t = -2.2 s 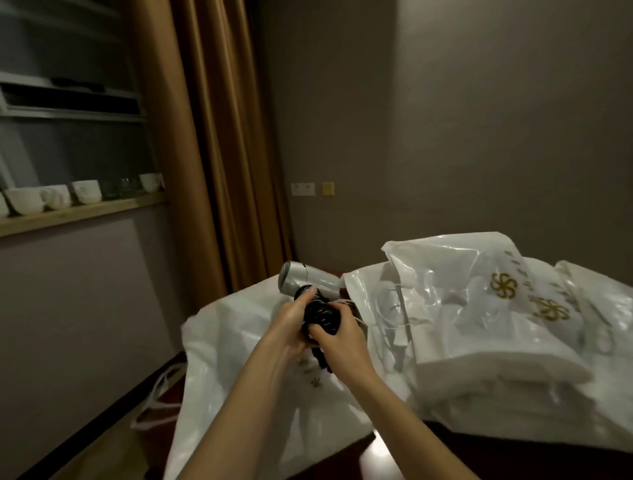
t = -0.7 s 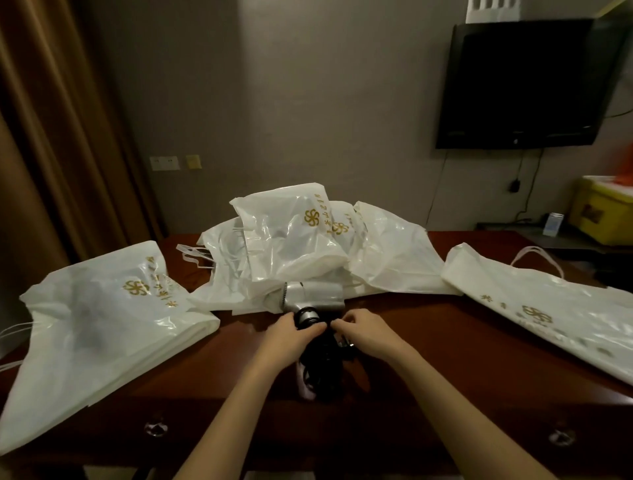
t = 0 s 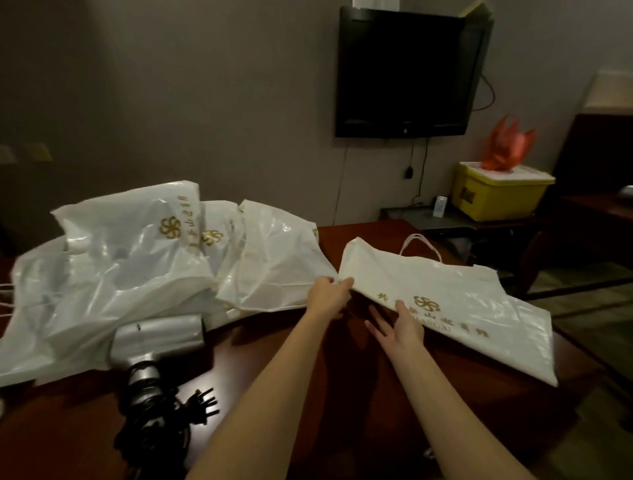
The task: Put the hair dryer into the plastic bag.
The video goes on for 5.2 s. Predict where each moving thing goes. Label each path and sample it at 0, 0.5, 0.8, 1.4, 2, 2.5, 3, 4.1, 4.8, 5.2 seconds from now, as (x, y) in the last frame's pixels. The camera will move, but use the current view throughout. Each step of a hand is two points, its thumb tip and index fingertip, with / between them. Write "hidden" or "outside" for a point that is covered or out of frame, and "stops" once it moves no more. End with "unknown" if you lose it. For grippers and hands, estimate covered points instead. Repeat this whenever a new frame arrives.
silver hair dryer with black cord: (150, 381) (150, 381) (150, 381) (150, 381) (150, 381) (150, 381) (150, 381) (162, 381) (264, 324) (311, 313)
white plastic bag with gold logo: (445, 302) (372, 293) (369, 331) (360, 336) (386, 350) (385, 323) (393, 324) (412, 340) (425, 335) (436, 330)
left hand: (350, 277)/(334, 279) (309, 257)/(311, 266) (311, 314)/(306, 302) (285, 311)/(282, 306) (306, 341)/(263, 312) (330, 277)/(321, 265) (343, 307)/(338, 314) (160, 383)/(164, 388) (280, 340)/(285, 334) (313, 292)/(318, 305)
right hand: (393, 300)/(392, 300) (360, 310)/(347, 301) (438, 319)/(434, 323) (425, 296)/(432, 302) (340, 366)/(339, 334) (371, 299)/(374, 296) (414, 368)/(400, 356) (197, 397)/(186, 385) (343, 301)/(362, 294) (387, 337)/(381, 325)

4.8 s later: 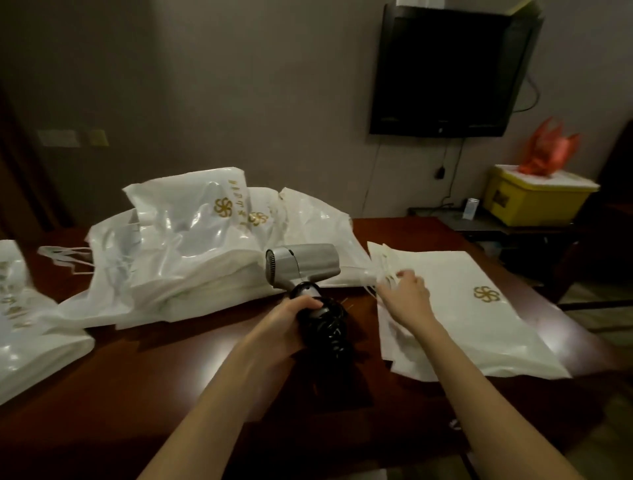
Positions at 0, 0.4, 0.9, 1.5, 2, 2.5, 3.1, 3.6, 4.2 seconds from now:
silver hair dryer with black cord: (310, 294) (350, 290) (387, 260) (345, 292) (289, 310) (288, 310) (302, 294) (362, 257) (402, 280)
white plastic bag with gold logo: (460, 312) (470, 310) (484, 320) (475, 324) (455, 322) (455, 322) (474, 325) (477, 325) (482, 327)
left hand: (326, 307)/(327, 305) (355, 269)/(355, 284) (393, 251)/(394, 255) (343, 280)/(356, 288) (284, 302)/(300, 308) (288, 304)/(301, 312) (300, 285)/(314, 289) (364, 244)/(369, 250) (409, 272)/(413, 275)
right hand: (380, 282)/(397, 278) (419, 318)/(413, 308) (449, 296)/(456, 316) (425, 317)/(431, 297) (331, 346)/(319, 324) (323, 347)/(322, 328) (400, 329)/(419, 315) (440, 341)/(425, 325) (462, 295)/(463, 319)

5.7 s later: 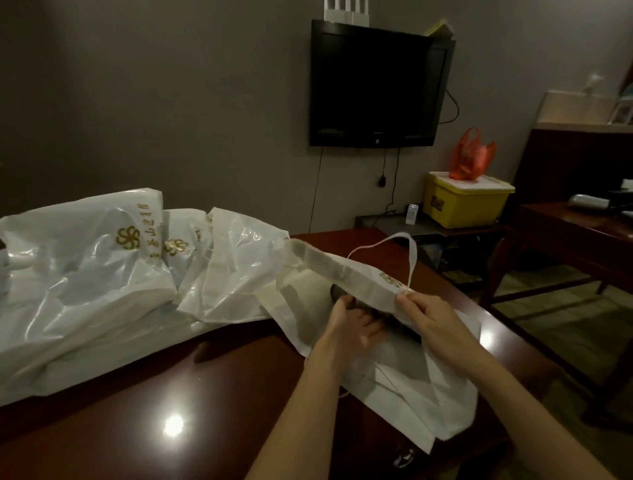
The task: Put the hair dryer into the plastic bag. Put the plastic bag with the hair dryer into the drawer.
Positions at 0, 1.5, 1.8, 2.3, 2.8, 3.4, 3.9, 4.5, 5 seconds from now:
white plastic bag with gold logo: (391, 332) (373, 354) (381, 345) (361, 304) (339, 310) hidden hidden hidden hidden
left hand: (354, 296)/(373, 313) (343, 335)/(312, 315) (363, 331)/(335, 300) (314, 308)/(316, 285) (94, 428)/(93, 393) outside outside unknown
right hand: (394, 296)/(385, 315) (379, 332)/(376, 310) (388, 336)/(402, 300) (338, 322)/(343, 311) (126, 409)/(137, 366) outside outside unknown

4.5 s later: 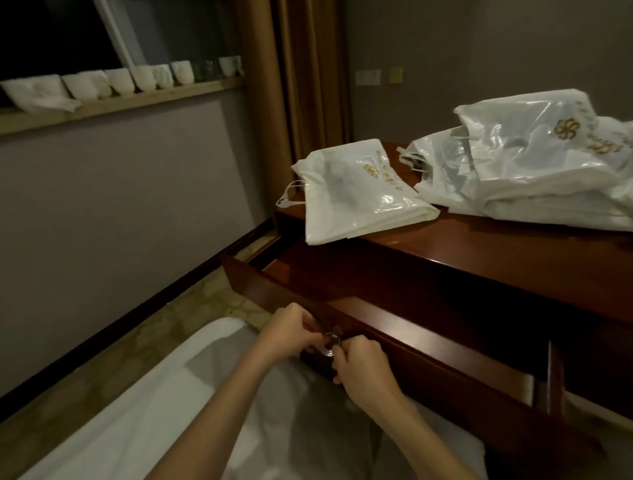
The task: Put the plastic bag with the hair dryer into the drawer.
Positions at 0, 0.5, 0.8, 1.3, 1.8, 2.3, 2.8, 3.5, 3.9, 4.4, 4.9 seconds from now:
white plastic bag with gold logo: (356, 193) (356, 193) (356, 193) (356, 193) (356, 194) (358, 211) (361, 223) (366, 243) (352, 251) (363, 272) (327, 303)
dark wooden drawer with ring pull: (381, 332) (372, 354) (366, 365) (351, 287) stops
left hand: (325, 340)/(322, 342) (323, 341)/(313, 304) (313, 365)/(308, 321) (312, 277)/(294, 269) (340, 227)/(326, 233) (322, 247)/(308, 251) (362, 195)/(336, 188) (380, 219)/(354, 200) (340, 196)/(329, 204) (370, 226)/(366, 229) (336, 278)/(328, 256)
right hand: (332, 348)/(328, 361) (339, 345)/(344, 313) (327, 363)/(333, 326) (341, 284)/(349, 273) (389, 226)/(383, 217) (382, 242)/(382, 241) (371, 186)/(397, 200) (360, 200)/(369, 199) (359, 210)/(358, 204) (353, 232)/(361, 217) (344, 200)/(342, 176)

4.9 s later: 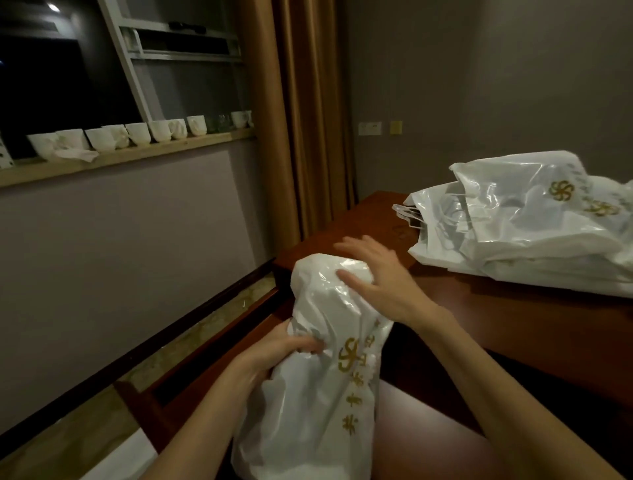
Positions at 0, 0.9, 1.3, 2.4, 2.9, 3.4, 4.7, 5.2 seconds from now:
white plastic bag with gold logo: (321, 366) (292, 353) (291, 347) (282, 330) stops
white plastic bag with gold logo: (529, 208) (529, 208) (529, 208) (529, 208) (520, 213) (524, 249) (537, 324) (500, 329)
left hand: (328, 348)/(322, 319) (308, 305)/(294, 293) (284, 327)/(281, 294) (435, 260)/(423, 246) (500, 240)/(470, 234) (488, 278)/(485, 278) (576, 325)/(542, 285) (514, 283)/(466, 258)
right hand: (336, 268)/(335, 241) (297, 336)/(311, 306) (302, 346)/(311, 317) (485, 259)/(485, 260) (598, 223)/(631, 225) (597, 296)/(611, 289) (575, 274)/(559, 280) (558, 284)/(537, 283)

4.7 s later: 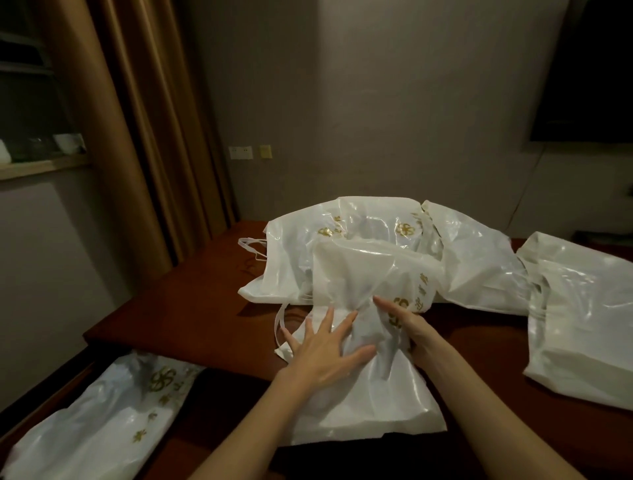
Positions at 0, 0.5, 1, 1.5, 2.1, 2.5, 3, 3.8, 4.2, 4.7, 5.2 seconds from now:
white plastic bag with gold logo: (584, 317) (584, 317) (584, 317) (584, 317) (584, 317) (584, 317) (584, 317) (584, 317) (584, 317) (584, 317) outside
white plastic bag with gold logo: (366, 341) (333, 354) (313, 375) (292, 382) (197, 472) outside (207, 477) (210, 438) (211, 440) (236, 461) hidden
left hand: (374, 348)/(356, 309) (309, 326)/(280, 300) (250, 324)/(238, 289) (291, 339)/(277, 325) (185, 479)/(188, 455) outside (229, 407)/(220, 393) (200, 469)/(196, 400) (195, 470)/(187, 403) (321, 342)/(316, 318) (600, 350)/(575, 328)
right hand: (372, 299)/(368, 302) (346, 319)/(343, 313) (336, 336)/(346, 329) (291, 341)/(296, 329) (219, 378)/(235, 327) (156, 419)/(180, 421) (212, 451)/(229, 396) outside/(207, 433) outside/(214, 420) (391, 353)/(398, 319) (628, 383)/(624, 372)

